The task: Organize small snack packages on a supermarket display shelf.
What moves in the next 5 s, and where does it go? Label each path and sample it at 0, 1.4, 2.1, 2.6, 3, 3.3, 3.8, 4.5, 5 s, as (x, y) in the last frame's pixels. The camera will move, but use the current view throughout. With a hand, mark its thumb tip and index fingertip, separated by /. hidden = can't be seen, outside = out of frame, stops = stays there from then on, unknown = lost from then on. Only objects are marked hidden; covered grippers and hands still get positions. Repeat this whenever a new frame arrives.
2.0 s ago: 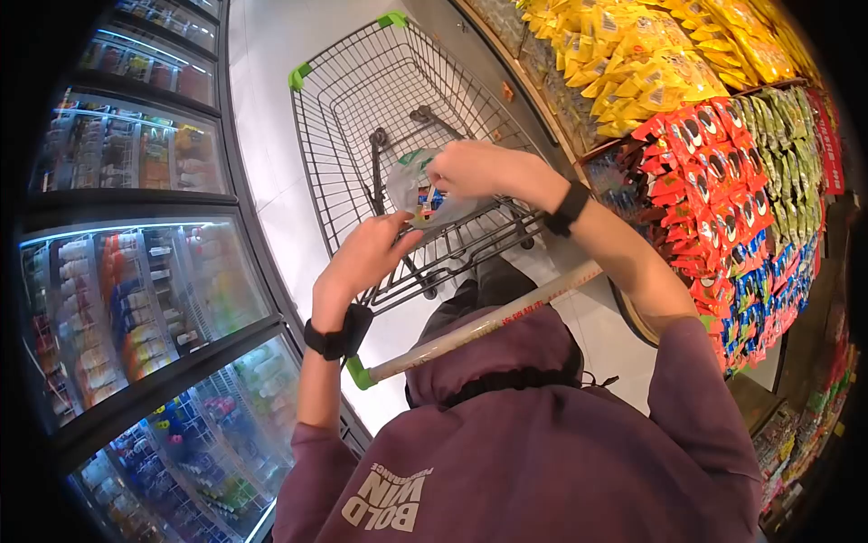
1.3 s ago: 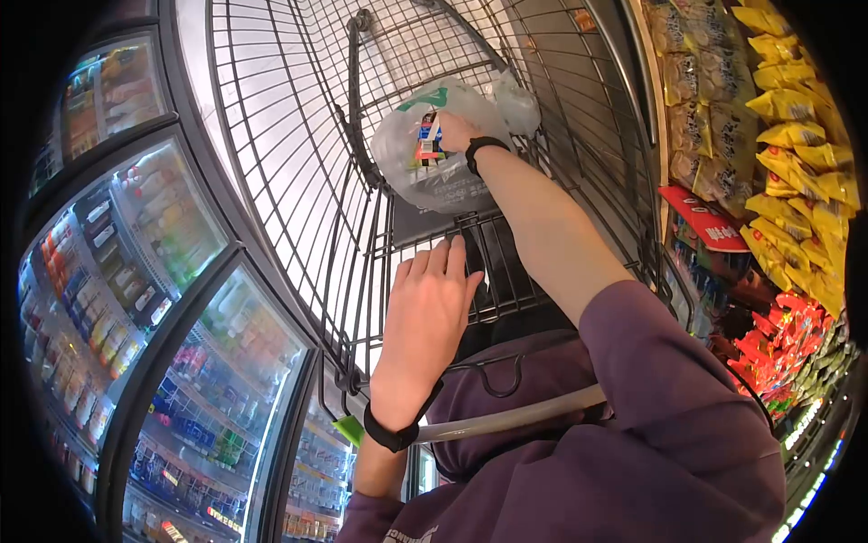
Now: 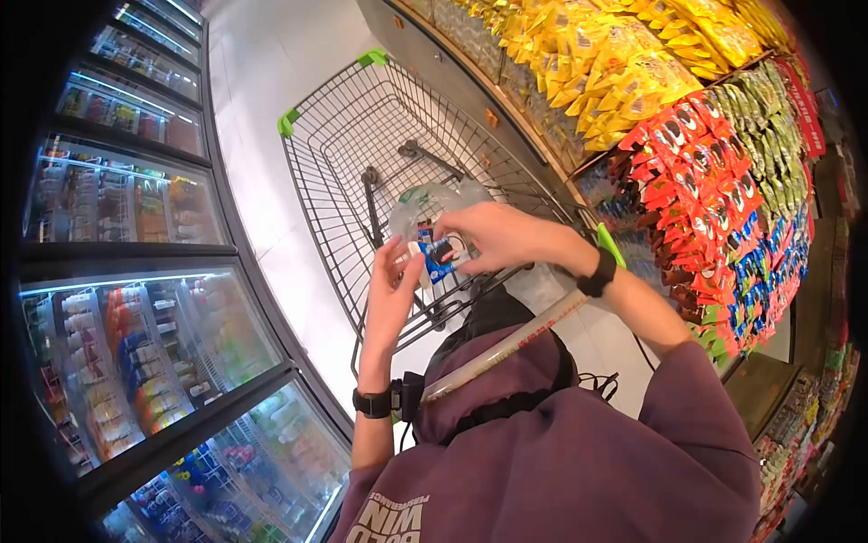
blue and white Oreo packet: (435, 254) (718, 322) (742, 345) (745, 356) (723, 364) (723, 359) (722, 345) (723, 355) (721, 358)
left hand: (420, 259)/(402, 237) (712, 296)/(706, 298) (739, 345)/(721, 364) (736, 364)/(741, 340) (715, 372)/(729, 355) (716, 369)/(724, 351) (723, 351)/(724, 315) (716, 364)/(714, 349) (722, 371)/(715, 360)
right hand: (463, 268)/(440, 236) (727, 345)/(714, 351) (749, 355)/(738, 364) (743, 372)/(748, 350) (722, 372)/(735, 354) (720, 373)/(729, 350) (724, 368)/(757, 337) (732, 369)/(725, 354) (728, 370)/(723, 356)

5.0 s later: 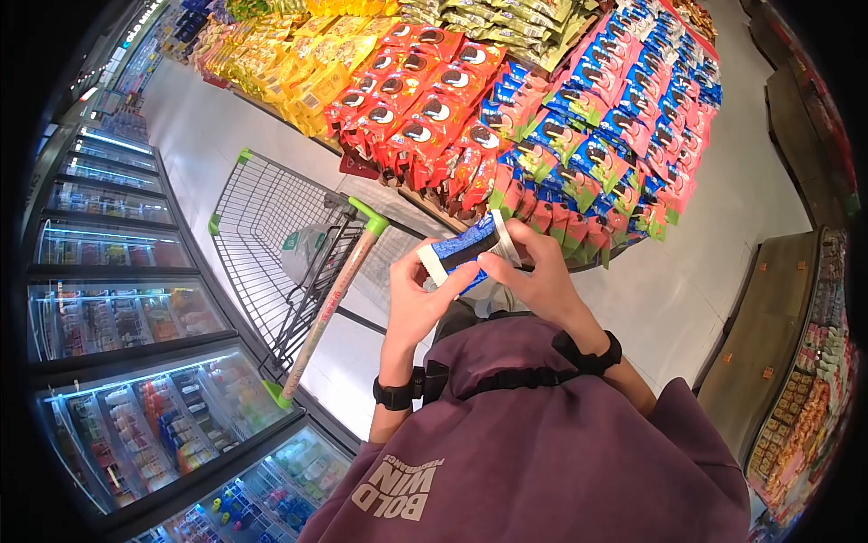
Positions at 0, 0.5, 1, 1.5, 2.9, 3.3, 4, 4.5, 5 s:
blue and white Oreo packet: (468, 252) (455, 258) (451, 274) (455, 269) (392, 262) (371, 236) (376, 242) (383, 228) (534, 207)
left hand: (474, 267)/(466, 258) (460, 271)/(453, 260) (457, 284)/(449, 253) (465, 285)/(453, 258) (409, 275)/(395, 257) (346, 238)/(343, 226) (353, 242)/(349, 243) (387, 249)/(379, 221) (534, 233)/(523, 191)
right hand: (480, 263)/(491, 248) (467, 270)/(475, 245) (478, 280)/(465, 248) (494, 256)/(480, 226) (417, 268)/(422, 250) (395, 223)/(395, 219) (404, 218)/(407, 217) (399, 221)/(409, 210) (552, 222)/(563, 192)

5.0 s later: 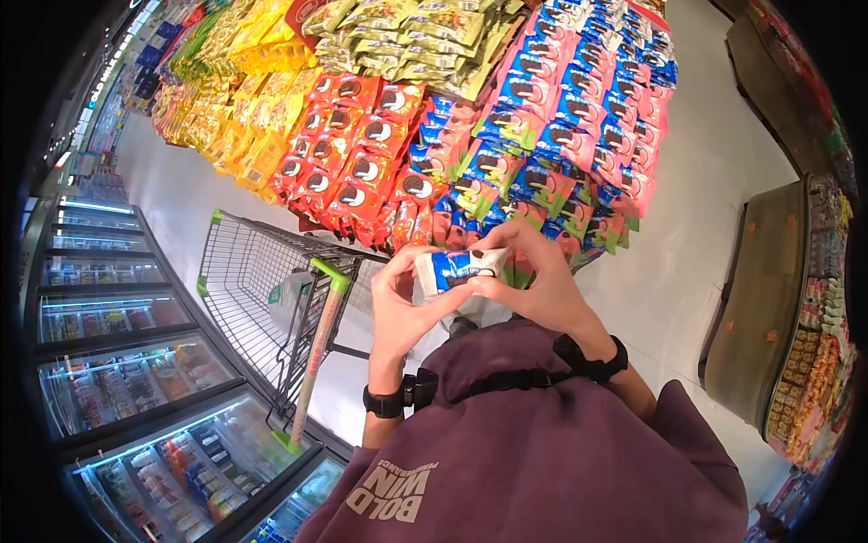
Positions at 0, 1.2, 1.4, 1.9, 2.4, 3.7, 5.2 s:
blue and white Oreo packet: (461, 269) (513, 264) (490, 275) (465, 288) (518, 260) (674, 113) (631, 182)
left hand: (467, 292)/(450, 253) (514, 279)/(494, 254) (484, 275)/(476, 260) (433, 281)/(433, 279) (517, 275)/(498, 249) (672, 126)/(640, 100) (624, 189)/(601, 173)
right hand: (478, 283)/(486, 250) (519, 265)/(513, 250) (515, 261)/(503, 252) (502, 266)/(501, 268) (558, 238)/(553, 245) (687, 129)/(686, 94) (644, 201)/(642, 159)

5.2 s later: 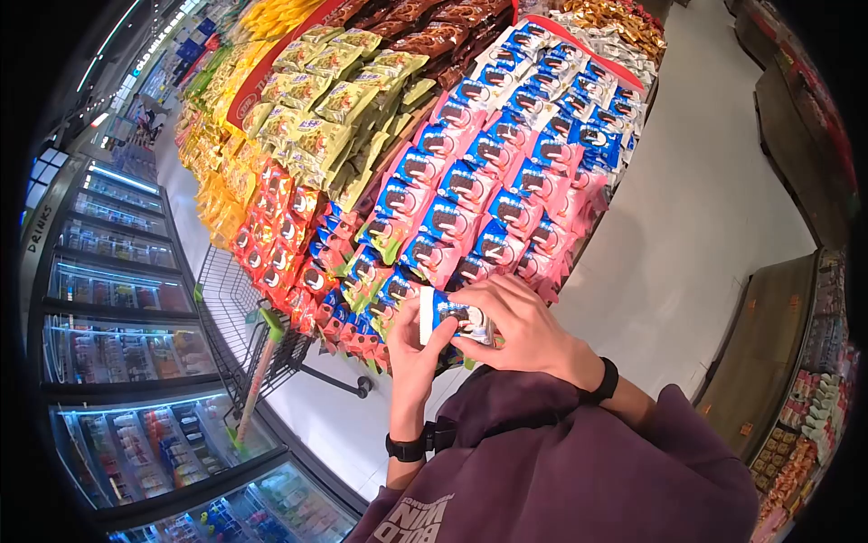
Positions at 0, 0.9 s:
blue and white Oreo packet: (456, 318) (560, 209)
left hand: (452, 321)/(437, 300) (558, 213)/(542, 202)
right hand: (461, 341)/(456, 300) (572, 229)/(569, 186)

